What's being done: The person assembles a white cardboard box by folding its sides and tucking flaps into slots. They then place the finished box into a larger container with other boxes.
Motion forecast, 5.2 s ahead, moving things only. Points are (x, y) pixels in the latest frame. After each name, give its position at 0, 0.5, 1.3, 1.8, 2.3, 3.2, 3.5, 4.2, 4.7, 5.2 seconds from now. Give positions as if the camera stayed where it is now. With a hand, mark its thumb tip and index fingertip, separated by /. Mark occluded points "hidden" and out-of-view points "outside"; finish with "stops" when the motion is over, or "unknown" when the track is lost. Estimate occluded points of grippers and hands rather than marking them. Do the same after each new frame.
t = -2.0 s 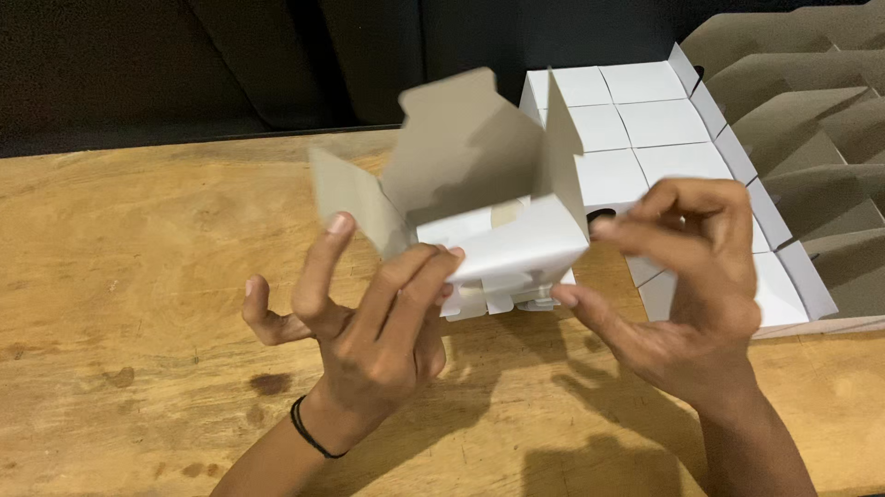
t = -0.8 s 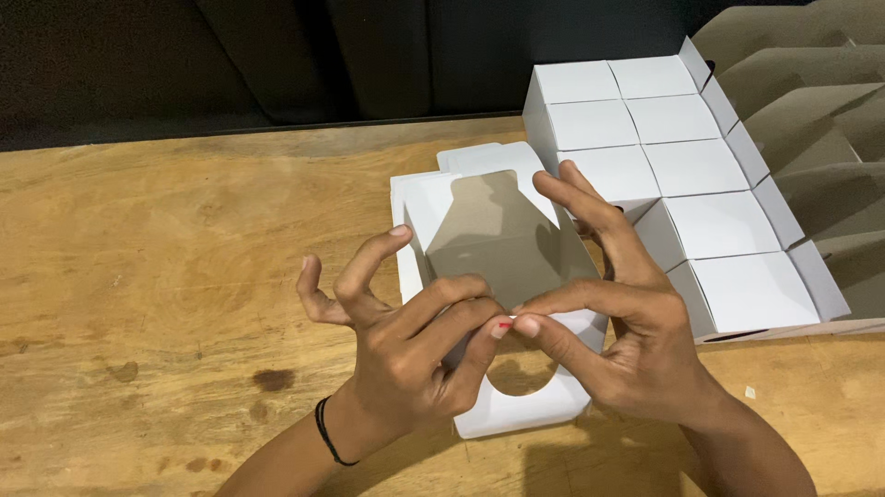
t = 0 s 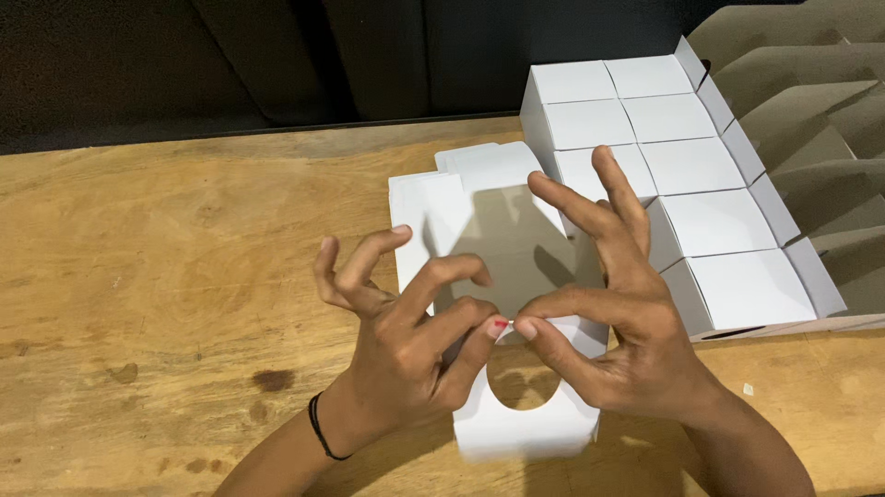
white cardboard box with round window: (523, 306) (526, 303) (505, 286) (515, 309) (515, 306) (506, 288) (515, 283) (491, 263) (537, 270) (494, 247)
left hand: (485, 320)/(480, 338) (460, 316)/(440, 329) (445, 309)/(432, 345) (467, 336)/(430, 358) (468, 319)/(454, 343) (469, 337)/(473, 333) (512, 359)/(493, 323) (463, 311)/(469, 316) (483, 377)/(337, 255) (500, 366)/(419, 262)
right hand: (520, 324)/(520, 335) (548, 314)/(555, 336) (566, 299)/(570, 320) (577, 331)/(575, 345) (556, 328)/(554, 333) (514, 377)/(608, 193) (521, 336)/(599, 200) (508, 354)/(595, 226) (568, 370)/(651, 243) (659, 283)/(603, 227)

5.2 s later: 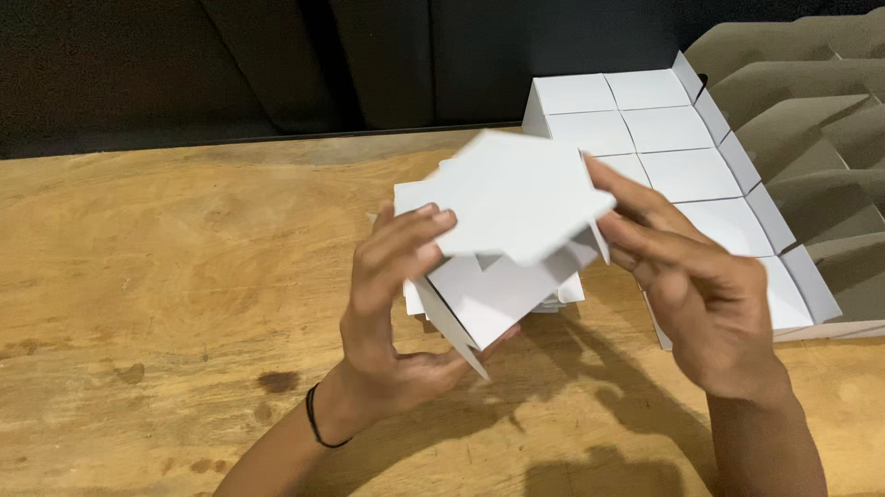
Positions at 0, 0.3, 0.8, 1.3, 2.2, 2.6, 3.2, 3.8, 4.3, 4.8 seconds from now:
white cardboard box with round window: (501, 246) (517, 249) (545, 273) (551, 272) (534, 262) (521, 251) (511, 252) (493, 246) (539, 259) (562, 272)
left hand: (506, 361)/(431, 259) (501, 344)/(488, 318) (540, 373)/(495, 307) (539, 374)/(506, 315) (535, 365)/(467, 291) (533, 378)/(451, 283) (530, 359)/(433, 278) (505, 350)/(408, 294) (503, 393)/(465, 298) (541, 379)/(500, 315)
right hand: (659, 280)/(605, 228) (615, 283)/(616, 261) (595, 274)/(596, 202) (602, 231)/(603, 227) (630, 235)/(597, 221) (610, 244)/(583, 204) (614, 243)/(613, 298) (613, 247)/(602, 227) (601, 279)/(616, 191) (580, 278)/(594, 212)

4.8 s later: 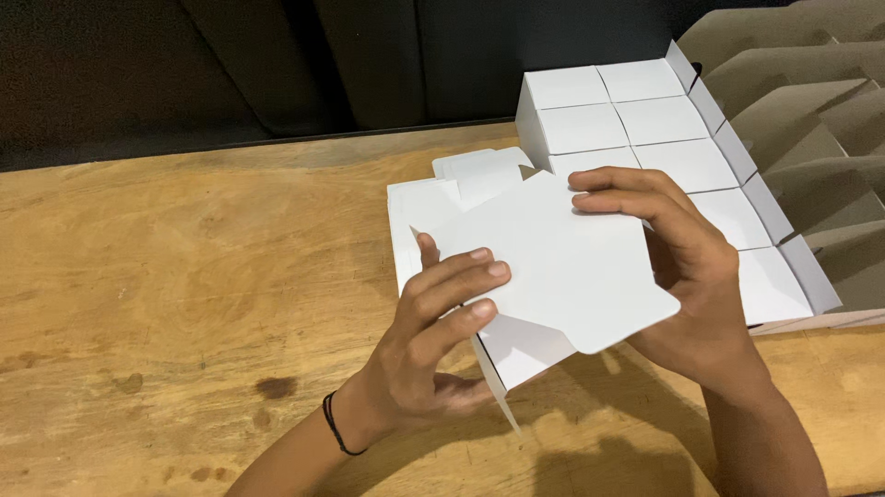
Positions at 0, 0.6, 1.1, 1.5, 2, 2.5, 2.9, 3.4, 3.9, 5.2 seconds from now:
white cardboard box with round window: (550, 273) (532, 286) (531, 264) (526, 258) (536, 272) (551, 264) (551, 281) (526, 301) (486, 298) (479, 285)
left hand: (533, 382)/(488, 320) (516, 387)/(432, 247) (516, 356)/(444, 223) (519, 359)/(455, 229) (500, 375)/(449, 216) (496, 355)/(473, 245) (486, 351)/(493, 258) (455, 287)/(469, 227) (442, 287)/(428, 218) (485, 319)/(483, 278)
right hand: (570, 279)/(582, 212) (607, 414)/(651, 226) (569, 340)/(568, 285) (597, 292)/(581, 293) (595, 380)/(630, 173) (587, 366)/(647, 184) (571, 390)/(592, 230) (571, 409)/(567, 263) (505, 422)/(527, 339) (520, 322)/(506, 284)

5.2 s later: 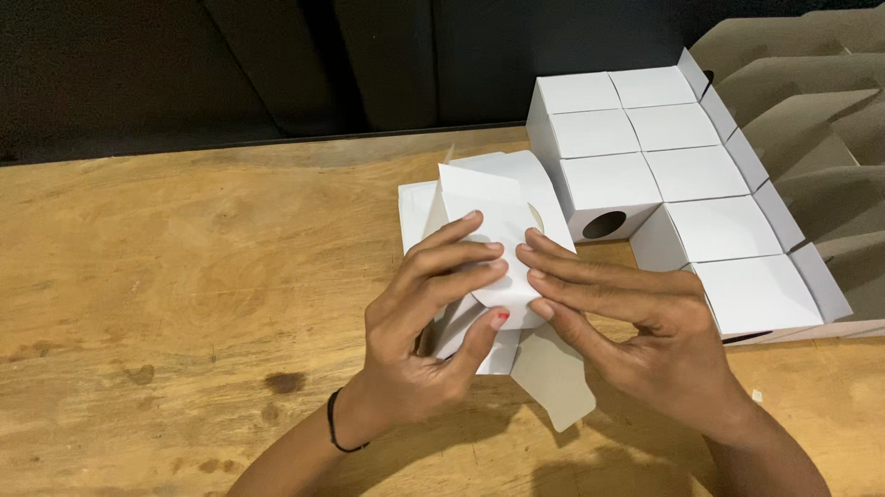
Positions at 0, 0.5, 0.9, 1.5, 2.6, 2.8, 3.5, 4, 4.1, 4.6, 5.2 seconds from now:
white cardboard box with round window: (495, 283) (500, 296) (520, 314) (530, 319) (524, 323) (529, 319) (510, 307) (514, 312) (514, 312) (508, 310) (458, 259)
left hand: (501, 316)/(500, 276) (496, 302)/(496, 301) (497, 317)/(516, 314) (494, 320)/(516, 327) (485, 312)/(498, 318) (488, 315)/(497, 322) (491, 303)/(495, 319) (502, 313)/(506, 323) (500, 314)/(508, 325) (496, 314)/(505, 325) (476, 336)/(478, 324)
right hand: (535, 321)/(522, 282) (519, 318)/(517, 298) (527, 338)/(522, 317) (528, 358)/(520, 345) (539, 349)/(514, 334) (537, 352)/(522, 325) (547, 341)/(542, 323) (569, 359)/(557, 331) (571, 356)/(555, 331) (562, 358)/(559, 336) (517, 341)/(508, 263)

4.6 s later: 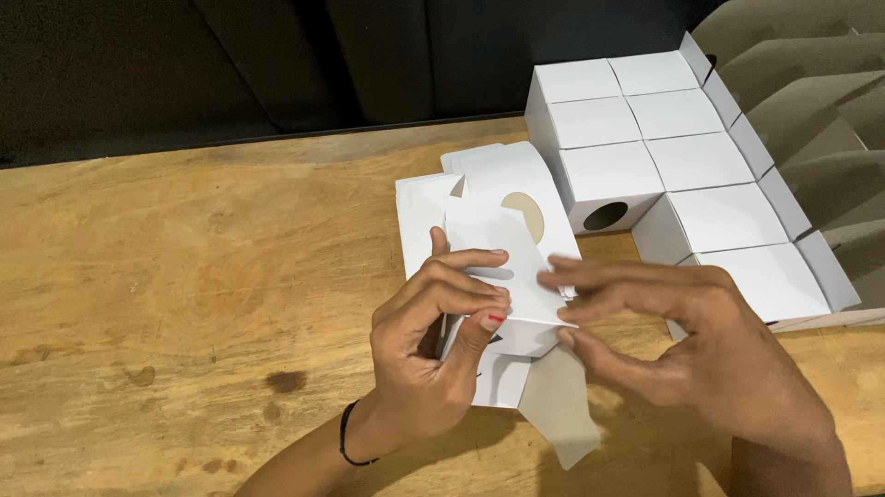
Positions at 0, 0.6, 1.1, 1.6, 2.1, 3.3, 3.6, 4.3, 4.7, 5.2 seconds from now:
white cardboard box with round window: (506, 306) (454, 256) (486, 198) (491, 174) (491, 74) (487, 77) (497, 84) (477, 86) (452, 102) (479, 107)
left hand: (493, 311)/(502, 323) (473, 336)/(474, 322) (492, 284)/(395, 210) (492, 260)/(427, 176) (497, 145)/(440, 58) (489, 121)/(430, 65) (491, 123)/(431, 69) (458, 108)/(400, 75) (431, 107)/(381, 68) (458, 112)/(419, 55)
right hand: (562, 354)/(559, 332) (516, 337)/(506, 258) (566, 262)/(559, 214) (562, 237)/(569, 157) (526, 132)/(532, 69) (528, 108)/(534, 70) (541, 99)/(531, 68) (548, 101)/(532, 53) (512, 140)/(492, 61) (501, 144)/(511, 104)

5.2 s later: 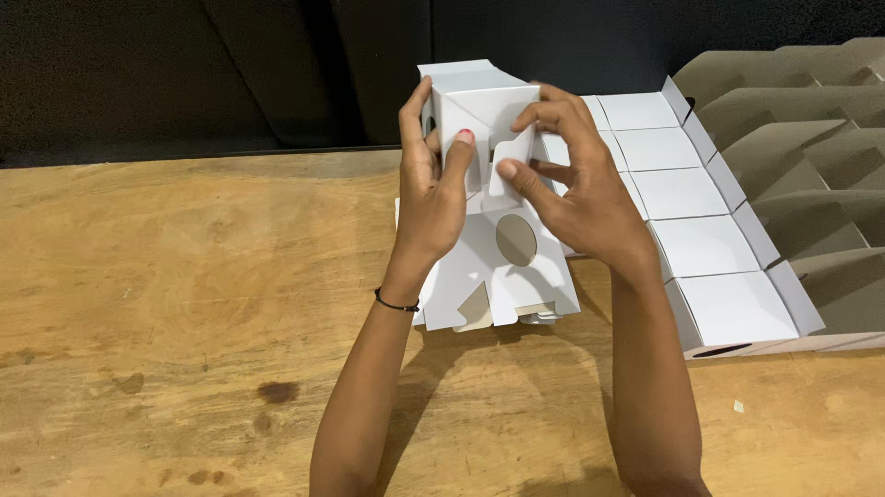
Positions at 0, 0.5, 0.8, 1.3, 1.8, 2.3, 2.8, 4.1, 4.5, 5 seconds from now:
white cardboard box with round window: (484, 135) (501, 131) (498, 126) (494, 122) (488, 116) (486, 117) (498, 120) (533, 102) (521, 151) (538, 125)
left hand: (465, 139)/(430, 86) (489, 131)/(454, 71) (481, 125)/(446, 67) (472, 122)/(440, 68) (480, 106)/(441, 44) (477, 113)/(438, 44) (498, 139)/(444, 50) (522, 131)/(480, 64) (506, 163)/(508, 90) (494, 117)/(505, 99)
right hand: (504, 169)/(514, 134) (518, 151)/(539, 125) (524, 132)/(549, 111) (509, 129)/(534, 108) (515, 146)/(510, 114) (510, 143)/(501, 114) (506, 144)/(556, 44) (555, 105)/(570, 36) (509, 169)/(506, 117) (541, 115)/(552, 105)

